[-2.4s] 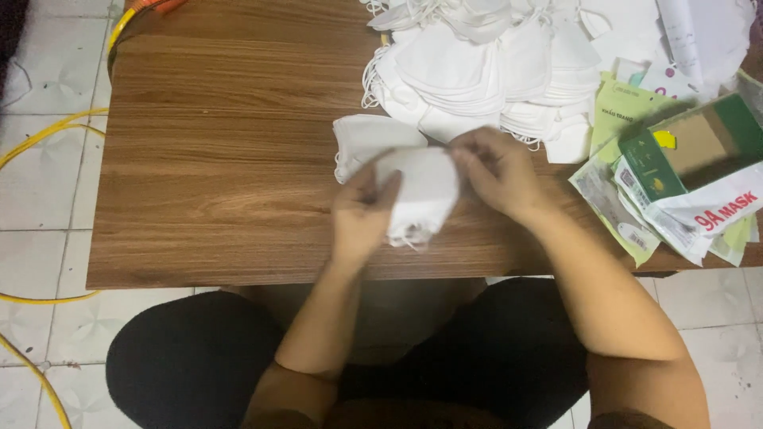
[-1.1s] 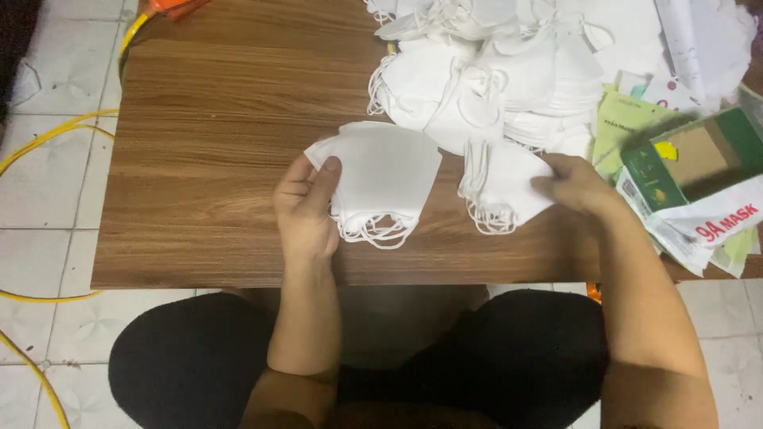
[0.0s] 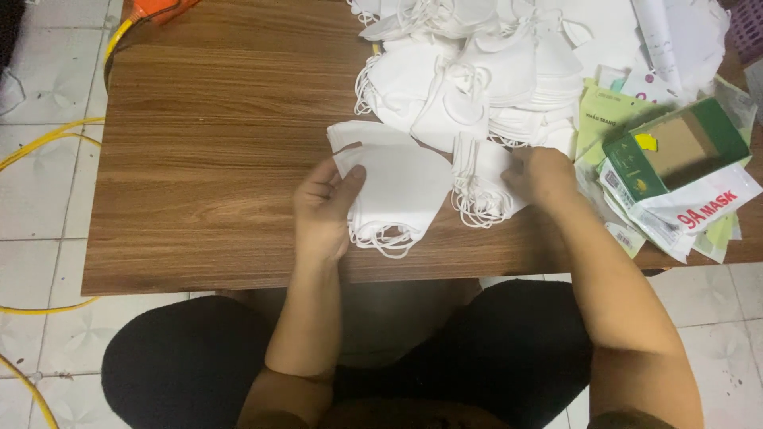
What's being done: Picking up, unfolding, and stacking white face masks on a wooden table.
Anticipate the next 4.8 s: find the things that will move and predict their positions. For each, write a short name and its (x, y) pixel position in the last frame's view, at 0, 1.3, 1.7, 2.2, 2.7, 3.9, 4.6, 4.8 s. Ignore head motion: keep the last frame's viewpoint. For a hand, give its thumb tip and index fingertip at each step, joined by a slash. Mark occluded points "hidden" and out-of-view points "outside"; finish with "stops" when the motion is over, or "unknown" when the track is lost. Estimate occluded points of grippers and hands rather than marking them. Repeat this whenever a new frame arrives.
stack of white face masks: (399, 193) (429, 222) (428, 223) (409, 193) (373, 178) (430, 215) (430, 209) (417, 196)
white face mask: (496, 179) (452, 220) (449, 222) (412, 193) (375, 175) hidden hidden hidden
white face mask: hidden hidden hidden hidden (497, 179) (444, 215) (432, 209) (419, 196)
left hand: (360, 169)/(358, 154) (409, 192)/(405, 170) (413, 195)/(407, 174) (380, 171)/(375, 150) (322, 158)/(322, 142) (411, 191)/(405, 167) (417, 207)/(421, 180) (395, 195)/(397, 173)
right hand: (512, 178)/(516, 160) (442, 197)/(445, 199) (435, 199)/(439, 202) (474, 151)/(468, 152) (505, 174)/(512, 156) (444, 188)/(447, 183) (439, 197)/(439, 180) (468, 151)/(461, 145)

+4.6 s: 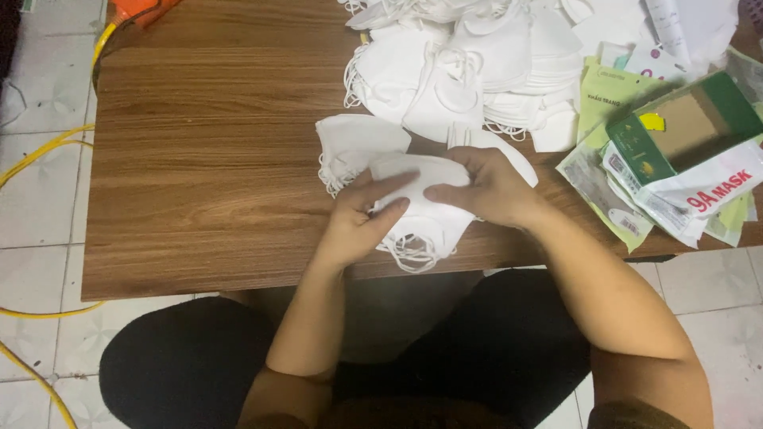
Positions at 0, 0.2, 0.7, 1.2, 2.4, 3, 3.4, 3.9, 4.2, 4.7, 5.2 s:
stack of white face masks: (422, 207) (409, 194) (417, 197) (410, 193) (394, 194) (403, 196) (421, 218) (427, 224) (427, 221) (415, 208) (419, 218)
white face mask: (424, 207) (411, 194) (419, 195) (413, 193) hidden hidden hidden hidden hidden hidden hidden
white face mask: hidden hidden (496, 173) (507, 170) (398, 192) (405, 193) hidden hidden hidden hidden hidden
white face mask: hidden hidden hidden hidden (488, 174) (495, 193) (440, 224) (441, 226) (436, 223) (419, 208) (441, 228)
left hand: (409, 206)/(411, 178) (387, 194)/(388, 171) (396, 194)/(396, 168) (398, 190)/(401, 169) (358, 169)/(365, 168) (377, 175)/(381, 173) (400, 192)/(407, 190) (411, 199)/(414, 193) (411, 198)/(412, 190) (378, 174)/(382, 183) (394, 182)/(402, 188)
right hand: (431, 195)/(432, 178) (461, 146)/(455, 140) (497, 170)/(508, 152) (522, 147)/(526, 131) (488, 174)/(500, 145) (503, 175)/(504, 168) (437, 196)/(441, 189) (431, 196)/(434, 190) (431, 196)/(433, 185) (460, 201)/(440, 198) (443, 203)/(446, 196)

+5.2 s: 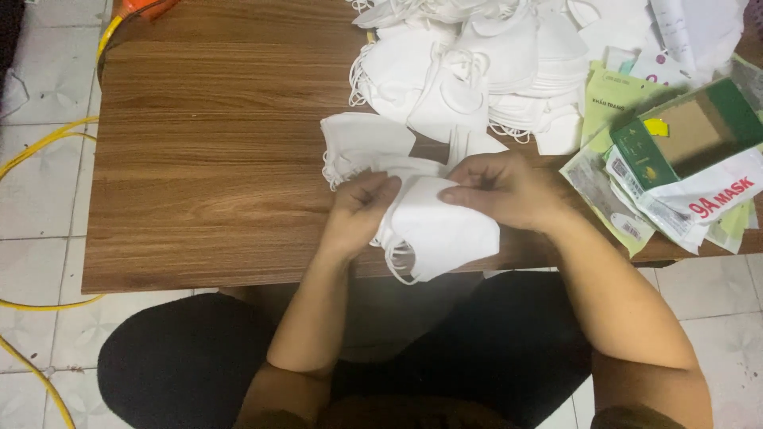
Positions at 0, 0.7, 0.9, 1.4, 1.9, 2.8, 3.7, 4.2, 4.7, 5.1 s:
stack of white face masks: (422, 217) (430, 227) (431, 227) (419, 213) (428, 220) (375, 174) (385, 185) (398, 198) (419, 216) (414, 210)
white face mask: (444, 226) (445, 234) (445, 234) (427, 215) (442, 220) (377, 174) (387, 183) hidden hidden hidden
white face mask: hidden hidden hidden hidden hidden (477, 173) (489, 163) (466, 220) (440, 213) (435, 201)
left hand: (398, 181)/(405, 187) (409, 200)/(416, 209) (411, 204)/(416, 208) (388, 177)/(397, 192) (394, 186)/(406, 201) (336, 163)/(350, 168) (356, 166)/(362, 162) (378, 178)/(384, 174) (383, 183)/(402, 192) (384, 180)/(397, 182)
right hand: (446, 201)/(449, 195) (441, 204)/(446, 197) (442, 202)/(443, 194) (465, 199)/(457, 198) (451, 196)/(449, 193) (482, 182)/(477, 177) (501, 147)/(510, 131) (491, 190)/(494, 170) (454, 186)/(454, 170) (460, 171)/(459, 158)

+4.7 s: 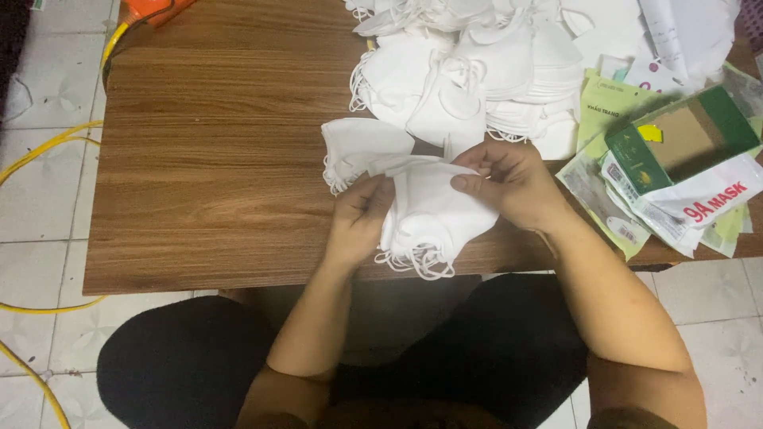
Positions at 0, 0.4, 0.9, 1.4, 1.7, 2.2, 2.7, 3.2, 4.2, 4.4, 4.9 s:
stack of white face masks: (420, 214) (415, 208) (424, 214) (433, 214) (384, 181) (379, 179) (387, 182) (426, 209) (380, 185) (376, 181) (410, 207)
white face mask: (441, 212) (436, 200) (441, 214) (438, 214) (387, 179) (381, 176) (387, 180) hidden hidden hidden hidden
white face mask: hidden hidden hidden hidden (483, 171) (474, 168) (477, 190) (432, 207) (382, 181) (378, 177) hidden
white face mask: hidden hidden hidden hidden hidden hidden hidden hidden (472, 169) (487, 131) (436, 206)
left hand: (385, 182)/(403, 191) (385, 179)/(398, 180) (390, 184)/(401, 186) (407, 195)/(409, 188) (336, 163)/(344, 159) (327, 161)/(333, 155) (370, 166)/(369, 158) (399, 185)/(397, 178) (343, 166)/(340, 159) (350, 163)/(347, 154) (389, 183)/(390, 177)
right hand: (455, 185)/(455, 169) (461, 170)/(460, 157) (455, 186)/(453, 176) (445, 185)/(444, 175) (494, 145)/(499, 129) (486, 167)/(492, 147) (490, 173)/(492, 159) (443, 184)/(446, 175) (480, 156)/(483, 144) (520, 123)/(521, 114) (450, 179)/(446, 175)

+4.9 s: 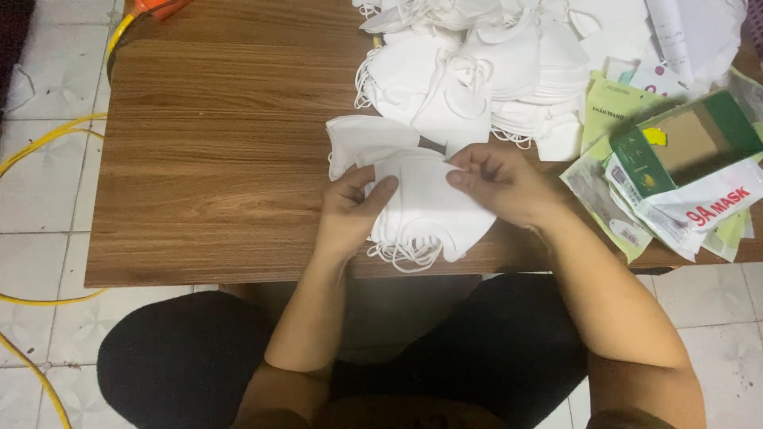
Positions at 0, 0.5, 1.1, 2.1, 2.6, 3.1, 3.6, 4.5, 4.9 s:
stack of white face masks: (415, 205) (418, 207) (424, 206) (398, 195) (442, 208) (470, 177) (418, 117) (400, 95) (400, 95)
white face mask: (441, 205) (443, 207) (433, 205) (405, 192) hidden hidden hidden hidden hidden
white face mask: hidden hidden hidden (476, 167) (494, 190) (469, 179) (405, 129) hidden hidden
white face mask: hidden hidden hidden hidden hidden (461, 86) (461, 86) (477, 103) (429, 176)
left hand: (394, 181)/(395, 175) (397, 186)/(397, 175) (384, 179)/(393, 180) (361, 169)/(363, 164) (433, 177)/(431, 146) (444, 152)/(441, 147) (373, 113)/(366, 109) (354, 69)/(361, 61) (383, 111)/(401, 105)
right hand: (456, 178)/(451, 174) (453, 171)/(449, 168) (442, 175)/(436, 173) (482, 163)/(484, 150) (498, 172)/(499, 161) (466, 161)/(467, 160) (461, 145)/(464, 122) (520, 88)/(520, 72) (444, 134)/(444, 129)

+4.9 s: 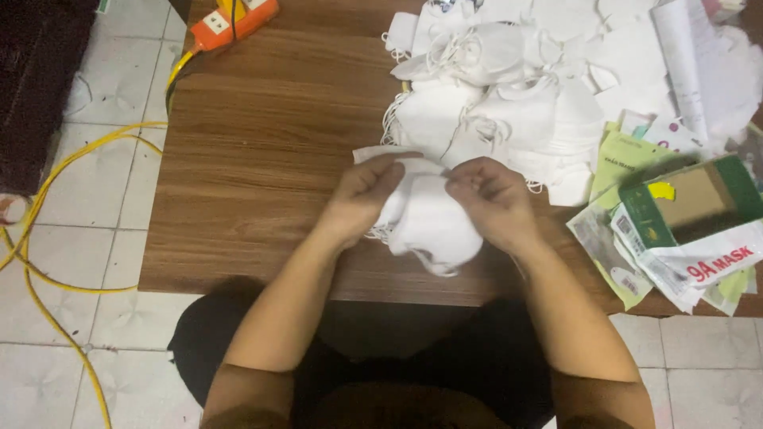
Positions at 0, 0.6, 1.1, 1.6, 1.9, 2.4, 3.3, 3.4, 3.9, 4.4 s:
white face mask: (434, 219) (429, 223) (368, 172) (359, 172) (360, 175) (371, 177) (421, 230) (421, 229) (412, 219) (410, 218)
white face mask: (472, 145) (472, 145) (472, 145) (472, 145) (474, 150) (499, 146) (436, 223) (434, 221) (435, 212) (431, 212)
left hand: (396, 166)/(413, 160) (405, 193)/(422, 179) (331, 151)/(343, 131) (307, 149)/(317, 129) (312, 150)/(321, 131) (334, 162)/(341, 141) (403, 205)/(421, 191) (402, 202)/(420, 189) (377, 183)/(396, 171) (378, 180)/(392, 170)
right hand: (450, 185)/(450, 180) (440, 191)/(442, 186) (455, 176)/(458, 162) (464, 179)/(465, 172) (457, 186)/(459, 177) (532, 141)/(527, 139) (446, 208)/(441, 194) (445, 207)/(443, 191) (473, 200)/(476, 181) (474, 201)/(469, 192)

